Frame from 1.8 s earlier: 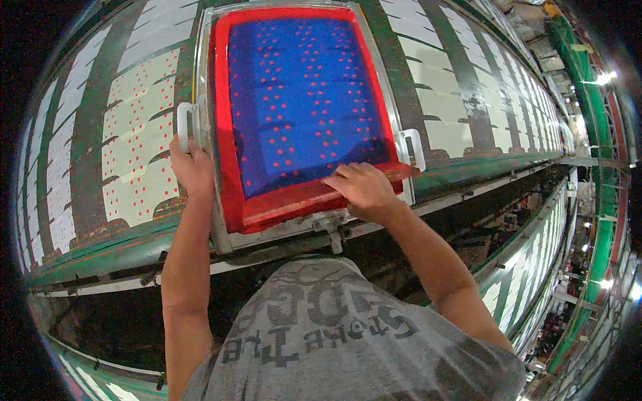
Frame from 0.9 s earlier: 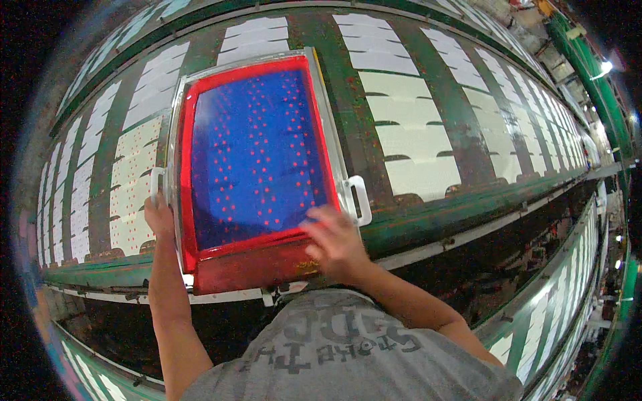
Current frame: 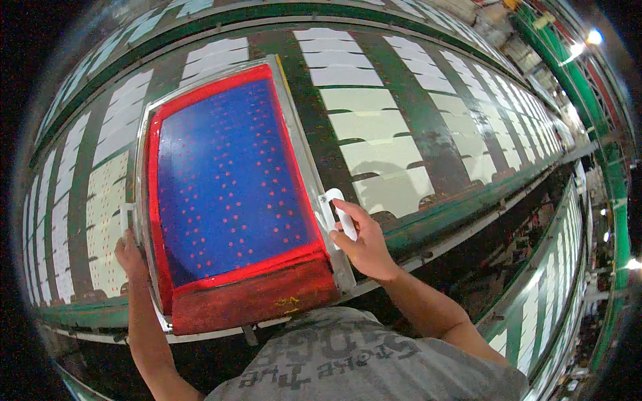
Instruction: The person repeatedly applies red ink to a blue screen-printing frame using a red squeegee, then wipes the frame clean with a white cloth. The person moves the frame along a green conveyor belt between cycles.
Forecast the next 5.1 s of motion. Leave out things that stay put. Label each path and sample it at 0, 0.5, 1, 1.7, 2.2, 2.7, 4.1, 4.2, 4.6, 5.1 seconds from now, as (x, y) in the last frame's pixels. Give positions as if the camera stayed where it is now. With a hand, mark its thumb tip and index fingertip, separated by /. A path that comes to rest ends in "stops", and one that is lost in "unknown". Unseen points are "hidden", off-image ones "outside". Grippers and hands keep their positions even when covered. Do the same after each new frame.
blue screen-printing frame with white handles: (229, 188) (342, 155) (387, 155) (363, 162) (377, 166) (375, 163) (364, 158) (366, 160) (371, 163) (376, 164)
red squeegee: (256, 299) (256, 299) (256, 299) (390, 251) (404, 236) (402, 220) (347, 84) (352, 95) (389, 167) (413, 231)
left hand: (128, 231)/(132, 232) (206, 191)/(212, 196) (264, 188)/(269, 193) (276, 191)/(266, 195) (286, 186)/(271, 179) (286, 190)/(271, 179) (282, 201)/(267, 191) (280, 201)/(265, 191) (282, 191)/(269, 184) (283, 184)/(266, 177)
right hand: (334, 234)/(338, 203) (426, 194)/(428, 175) (454, 190)/(454, 175) (434, 251)/(427, 233) (426, 237)/(410, 226) (415, 219)/(403, 208) (357, 87)/(347, 84) (362, 97)/(354, 94) (398, 168)/(389, 165) (419, 232)/(410, 223)

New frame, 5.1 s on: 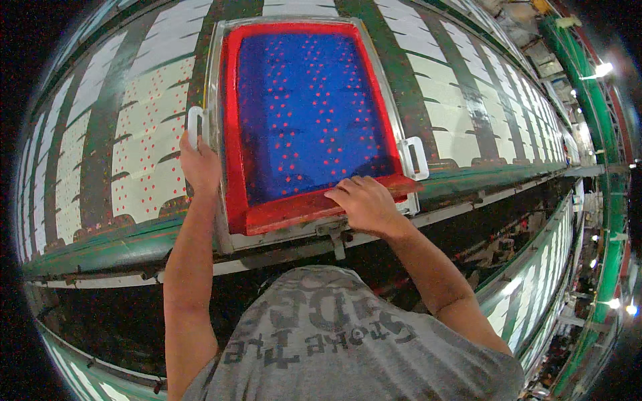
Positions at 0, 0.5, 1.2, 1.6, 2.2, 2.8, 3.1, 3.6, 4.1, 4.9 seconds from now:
blue screen-printing frame with white handles: (311, 120) (311, 122) (319, 114) (320, 114) (385, 101) (450, 117) (455, 119) (431, 121) (442, 116) (442, 114)
red squeegee: (331, 204) (337, 215) (345, 214) (345, 214) (345, 214) (345, 214) (345, 214) (445, 198) (469, 178) (460, 139)
left hand: (199, 137)/(185, 130) (193, 140)/(182, 131) (177, 149)/(171, 151) (179, 151)/(171, 156) (230, 120)/(229, 126) (363, 116)/(358, 119) (373, 116)/(366, 119) (374, 123)/(363, 126) (386, 122)/(371, 108) (386, 125)/(372, 112)
right hand: (342, 206)/(332, 193) (337, 224)/(325, 211) (411, 167)/(418, 144) (408, 167)/(411, 148) (457, 149)/(458, 135) (489, 157)/(488, 149) (492, 159)/(490, 151) (475, 206)/(469, 194) (475, 184)/(465, 174) (463, 146)/(455, 134)

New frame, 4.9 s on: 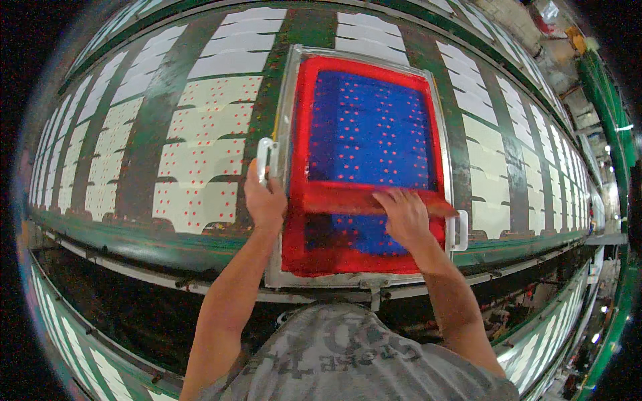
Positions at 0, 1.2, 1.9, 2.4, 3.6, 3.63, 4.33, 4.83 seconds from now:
blue screen-printing frame with white handles: (365, 163) (368, 159) (369, 176) (396, 247) (413, 184) (411, 183) (414, 170) (493, 186)
red squeegee: (376, 203) (373, 76) (378, 217) (376, 254) (366, 276) stops
left hand: (271, 176)/(254, 161) (261, 187)/(246, 165) (268, 175)/(250, 157) (355, 314)/(356, 313) (245, 177)/(228, 167) (246, 174)/(229, 165) (239, 160)/(231, 168) (357, 158)/(341, 161)
right hand: (392, 212)/(378, 194) (381, 78)/(370, 73) (389, 222)/(379, 212) (385, 256)/(378, 244) (453, 243)/(464, 221) (452, 240)/(463, 219) (467, 232)/(471, 213) (510, 224)/(511, 213)

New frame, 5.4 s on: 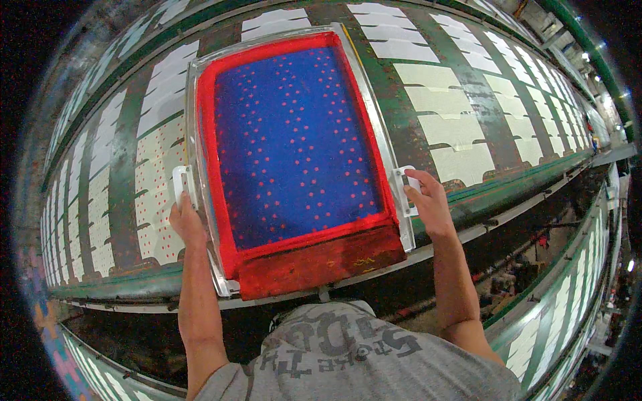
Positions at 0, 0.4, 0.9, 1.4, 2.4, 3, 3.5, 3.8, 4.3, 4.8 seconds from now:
blue screen-printing frame with white handles: (296, 156) (293, 159) (271, 156) (252, 167) (271, 143) (269, 140) (279, 149) (278, 159) (282, 171) (300, 161)
red squeegee: (321, 264) (321, 264) (313, 249) (319, 261) (276, 75) (278, 62) (282, 86) (297, 150) (317, 248) (317, 255)
left hand: (181, 194)/(187, 195) (195, 197)/(190, 201) (204, 196)/(189, 189) (208, 195)/(188, 183) (197, 204)/(184, 192) (197, 208)/(184, 195) (196, 204)/(183, 192) (198, 198)/(185, 187) (201, 193)/(186, 181) (196, 191)/(184, 182)
right hand: (405, 189)/(405, 175) (383, 222)/(381, 201) (346, 260)/(326, 250) (340, 266)/(319, 252) (282, 75)/(275, 70) (279, 59)/(273, 55) (285, 86)/(281, 84) (298, 151)/(294, 147) (316, 253)/(306, 241) (320, 269)/(309, 255)

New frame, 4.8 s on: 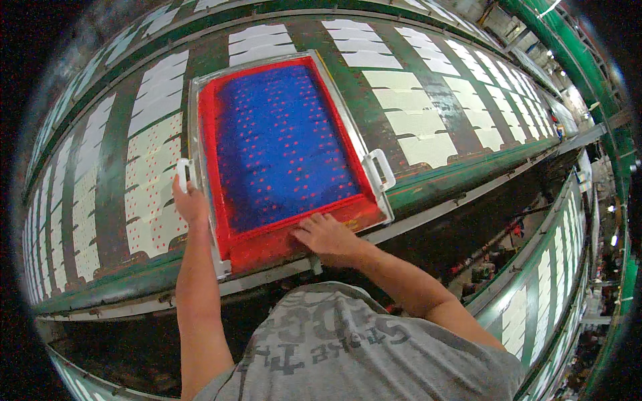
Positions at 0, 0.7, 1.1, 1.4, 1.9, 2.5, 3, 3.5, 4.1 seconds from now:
blue screen-printing frame with white handles: (285, 152) (286, 148) (286, 148) (297, 135) (387, 116) (419, 119) (400, 130) (405, 129) (408, 128)
red squeegee: (304, 237) (309, 247) (309, 247) (309, 247) (309, 247) (309, 247) (413, 214) (424, 192) (428, 182)
left hand: (188, 184)/(176, 175) (179, 194)/(171, 198) (176, 197)/(169, 202) (177, 188)/(178, 192) (283, 142)/(273, 147) (339, 135)/(330, 138) (339, 141)/(329, 147) (341, 144)/(328, 136) (347, 143)/(332, 132)
right hand: (310, 245)/(298, 232) (381, 180)/(383, 158) (375, 177)/(376, 160) (392, 165)/(391, 146) (453, 146)/(451, 136) (472, 149)/(468, 142) (463, 198)/(457, 185) (450, 183)/(441, 176) (447, 173)/(437, 163)

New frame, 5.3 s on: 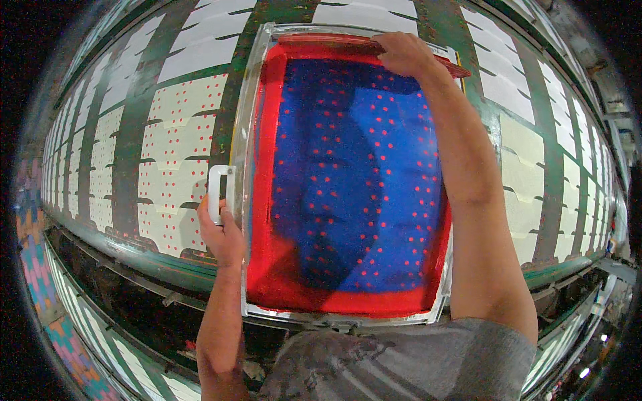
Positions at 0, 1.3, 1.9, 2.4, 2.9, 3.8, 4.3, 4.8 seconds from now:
blue screen-printing frame with white handles: (353, 172) (362, 195) (353, 173) (369, 197) (380, 192) (520, 215) (524, 218) (506, 207)
red squeegee: (373, 46) (349, 310) (356, 321) (361, 324) (361, 324) (361, 324) (361, 324) (489, 291)
left hand: (223, 209)/(210, 194) (228, 187)/(214, 172) (216, 180)/(204, 174) (213, 183)/(203, 181) (208, 181)/(202, 178) (431, 207)/(411, 198) (439, 207)/(427, 207) (438, 210)/(427, 201)
right hand: (385, 55)/(374, 42) (364, 305)/(353, 291) (370, 331)/(357, 318) (452, 271)/(464, 249) (463, 285)/(473, 261) (545, 260)/(546, 250) (546, 262)/(548, 251) (510, 307)/(512, 296)

